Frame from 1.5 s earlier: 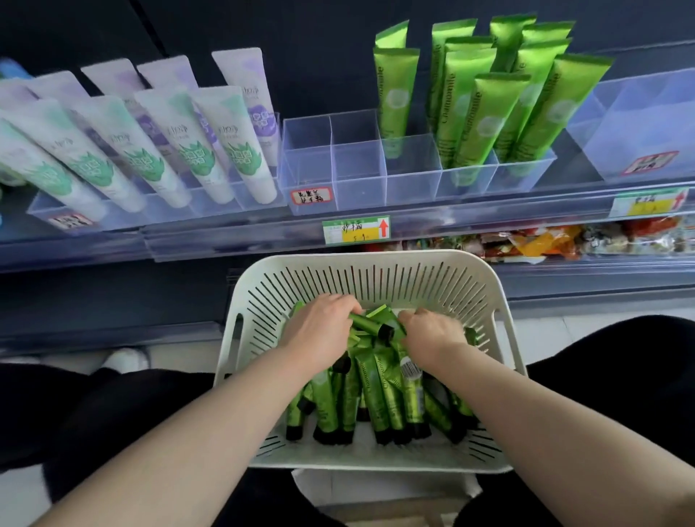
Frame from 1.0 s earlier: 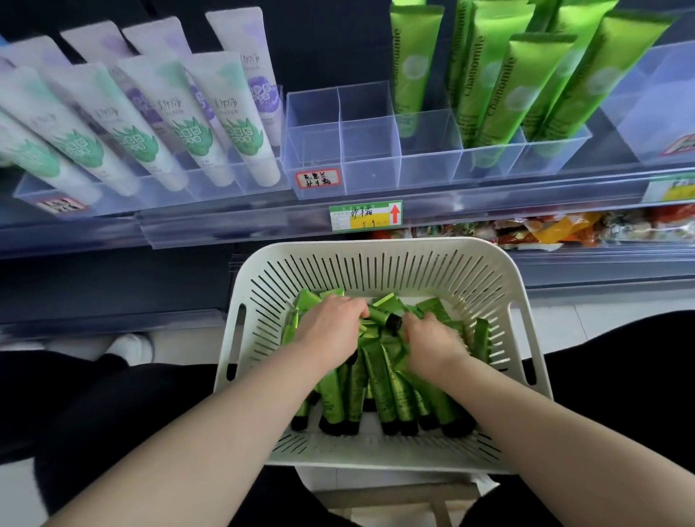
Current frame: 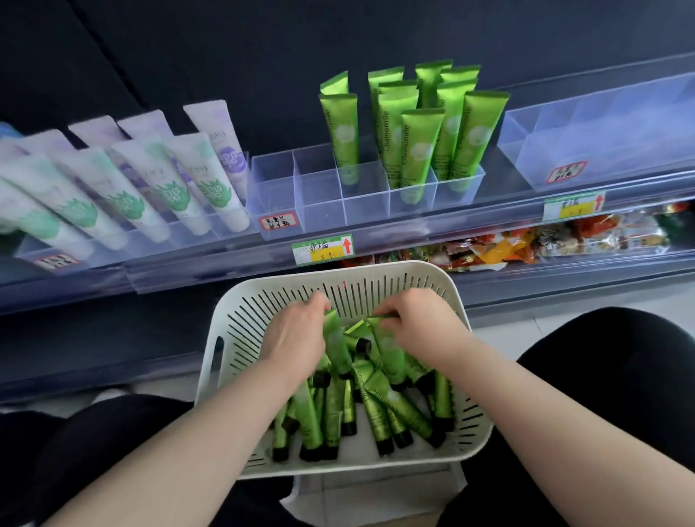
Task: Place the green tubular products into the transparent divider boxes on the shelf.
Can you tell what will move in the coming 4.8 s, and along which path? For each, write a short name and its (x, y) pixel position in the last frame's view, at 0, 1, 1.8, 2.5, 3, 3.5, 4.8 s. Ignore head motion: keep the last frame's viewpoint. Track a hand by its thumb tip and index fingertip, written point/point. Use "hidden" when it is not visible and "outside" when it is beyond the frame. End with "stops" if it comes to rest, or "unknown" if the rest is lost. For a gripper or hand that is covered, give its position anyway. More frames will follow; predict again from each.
green tube with black cap: (337, 343) (357, 139) (346, 146) stops
green tube with black cap: (391, 353) (419, 197) (368, 141) (366, 158) stops
green tube with black cap: hidden hidden hidden hidden hidden (321, 362) (344, 334)
left hand: (313, 320)/(325, 305) (343, 85)/(357, 83) (306, 126)/(333, 115) (306, 200)/(333, 196) (291, 320)/(305, 316) (304, 347)/(319, 337) (333, 312)/(335, 308)
right hand: (383, 319)/(372, 311) (424, 151)/(408, 146) (371, 86)/(358, 76) (385, 175)/(367, 164) (390, 336)/(368, 333) (392, 377)/(372, 358) (387, 283)/(380, 283)

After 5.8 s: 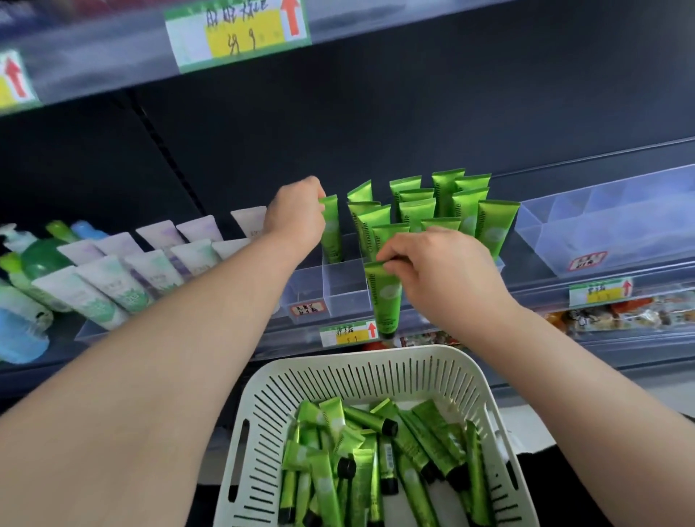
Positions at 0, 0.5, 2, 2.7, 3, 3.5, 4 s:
green tube with black cap: (331, 228) (311, 232) stops
green tube with black cap: (384, 299) (324, 226) (324, 247) stops
green tube with black cap: hidden hidden (325, 514) (326, 505) (328, 507) (341, 482) (330, 246)
green tube with black cap: hidden hidden (356, 495) (363, 499) (364, 500) (378, 452) (391, 328)
left hand: (308, 204)/(318, 196) (289, 238)/(304, 228) (317, 444)/(324, 419) (306, 460)/(321, 444) (311, 457)/(318, 446) (338, 443)/(330, 448) (307, 206)/(302, 210)
right hand: (385, 255)/(375, 254) (335, 190)/(324, 184) (395, 464)/(361, 427) (382, 449)/(376, 439) (380, 465)/(375, 449) (379, 417)/(366, 411) (398, 285)/(377, 285)

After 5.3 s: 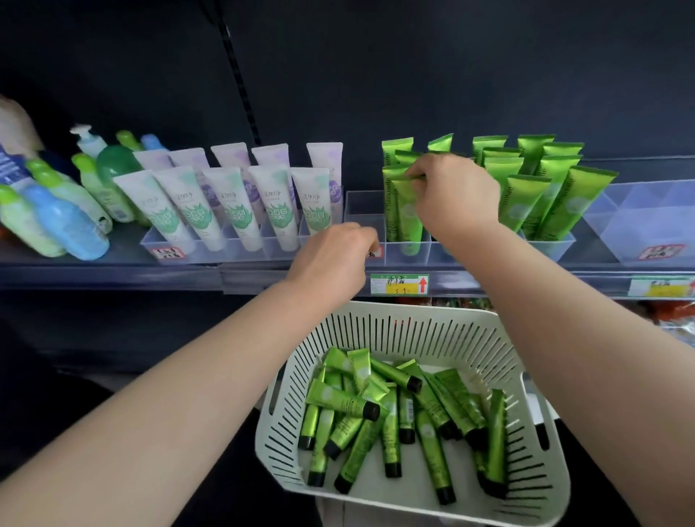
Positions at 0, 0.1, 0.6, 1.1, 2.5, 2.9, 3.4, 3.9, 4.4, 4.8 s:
green tube with black cap: hidden hidden hidden hidden (377, 393) (366, 397) (363, 303) (357, 159) (368, 161) (353, 182)
green tube with black cap: (340, 400) (340, 400) (340, 400) (345, 399) (421, 425) (422, 415) (415, 336) (411, 238) (423, 235) (409, 227)
left hand: (350, 250)/(374, 240) (352, 253)/(374, 245) (326, 354)/(344, 350) (315, 379)/(337, 359) (372, 395)/(364, 382) (363, 401)/(363, 379) (363, 281)/(365, 268) (352, 124)/(362, 116) (365, 128)/(371, 118) (344, 135)/(364, 118)
right hand: (430, 180)/(410, 164) (425, 175)/(409, 162) (388, 339)/(369, 336) (351, 402)/(361, 394) (423, 390)/(416, 387) (423, 377)/(416, 377) (422, 300)/(413, 297) (424, 190)/(411, 190) (438, 188)/(423, 187) (422, 179)/(408, 177)

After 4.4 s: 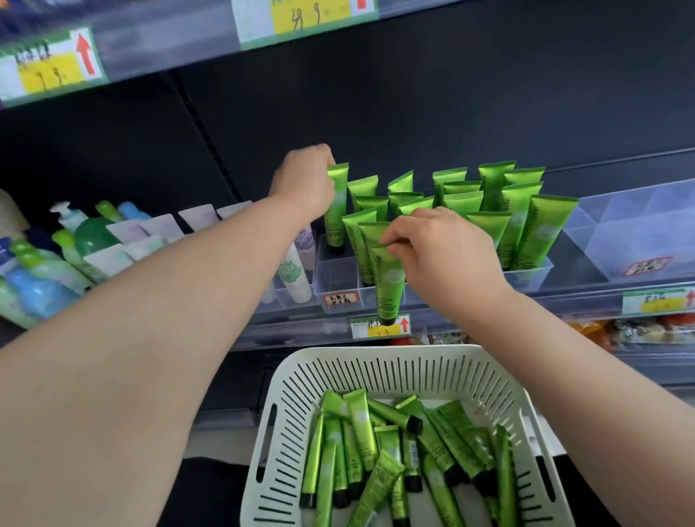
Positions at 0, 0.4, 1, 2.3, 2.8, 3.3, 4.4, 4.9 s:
green tube with black cap: (336, 204) (323, 229) stops
green tube with black cap: (389, 283) (373, 277) (324, 216) (340, 230) stops
green tube with black cap: (376, 489) (376, 489) (376, 489) (376, 489) (389, 470) (393, 473) (354, 447) (352, 450)
green tube with black cap: hidden hidden hidden hidden hidden hidden (414, 482) (406, 464)
left hand: (324, 177)/(329, 166) (304, 187)/(321, 167) (264, 231)/(282, 218) (349, 412)/(363, 390) (378, 475)/(376, 458) (380, 486)/(378, 451) (349, 439)/(338, 410) (349, 438)/(336, 411)
right hand: (394, 237)/(381, 236) (376, 230)/(363, 229) (330, 173)/(315, 168) (429, 408)/(406, 398) (452, 445)/(434, 427) (450, 465)/(440, 455) (405, 500)/(420, 455) (405, 472)/(390, 447)

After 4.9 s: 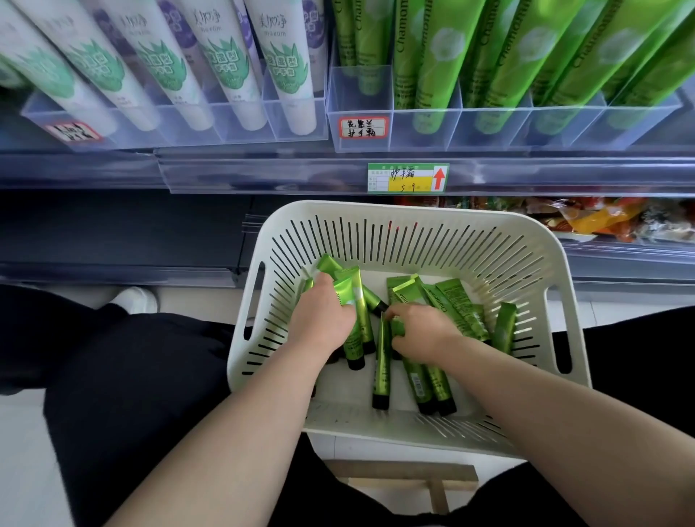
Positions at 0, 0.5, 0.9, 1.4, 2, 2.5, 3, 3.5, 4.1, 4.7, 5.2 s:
green tube with black cap: (349, 315) (356, 312) (367, 276) outside outside stops
green tube with black cap: (397, 331) (411, 313) (430, 290) (474, 139) (436, 81) (376, 47) outside stops
left hand: (345, 303)/(331, 277) (350, 297)/(339, 281) (359, 246)/(362, 234) outside outside outside (328, 32)/(367, 25) (413, 160)/(414, 84) (444, 181)/(432, 88) (459, 156)/(432, 70) (479, 112)/(443, 33)
right hand: (400, 338)/(386, 315) (408, 343)/(405, 328) (435, 264)/(429, 255) (506, 55)/(483, 45) outside outside (458, 25)/outside (548, 156)/(541, 86) (514, 180)/(539, 107) (507, 144)/(542, 81) (512, 84)/(544, 32)

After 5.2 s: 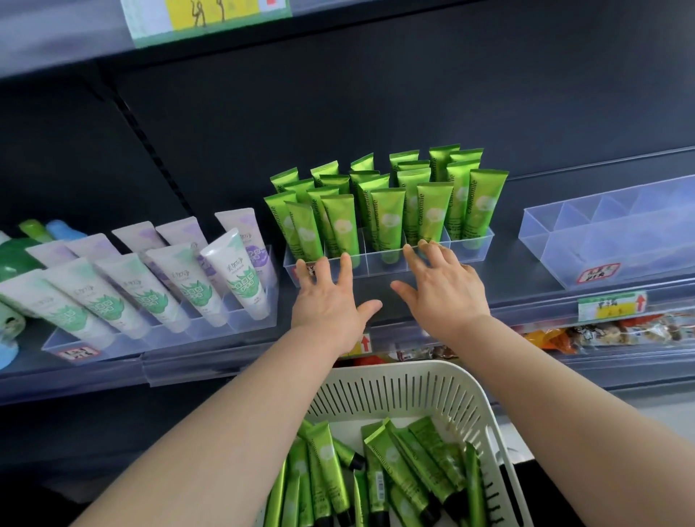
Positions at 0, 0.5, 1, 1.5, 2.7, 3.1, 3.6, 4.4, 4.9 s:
transparent divider box: (619, 234) (619, 234) (619, 234) (619, 234) (502, 261) (417, 270) (384, 283) stops
left hand: (379, 294)/(344, 248) (372, 272)/(344, 229) (372, 269)/(345, 228) (440, 279)/(416, 235) (416, 312)/(405, 280) (351, 316)/(336, 277) (325, 335)/(317, 303) (326, 466)/(333, 437) (340, 481)/(347, 450)
right hand: (394, 276)/(409, 239) (393, 253)/(405, 222) (397, 253)/(412, 221) (498, 263)/(537, 233) (468, 289)/(474, 265) (414, 301)/(418, 261) (375, 322)/(380, 280) (412, 452)/(394, 421) (425, 459)/(424, 450)

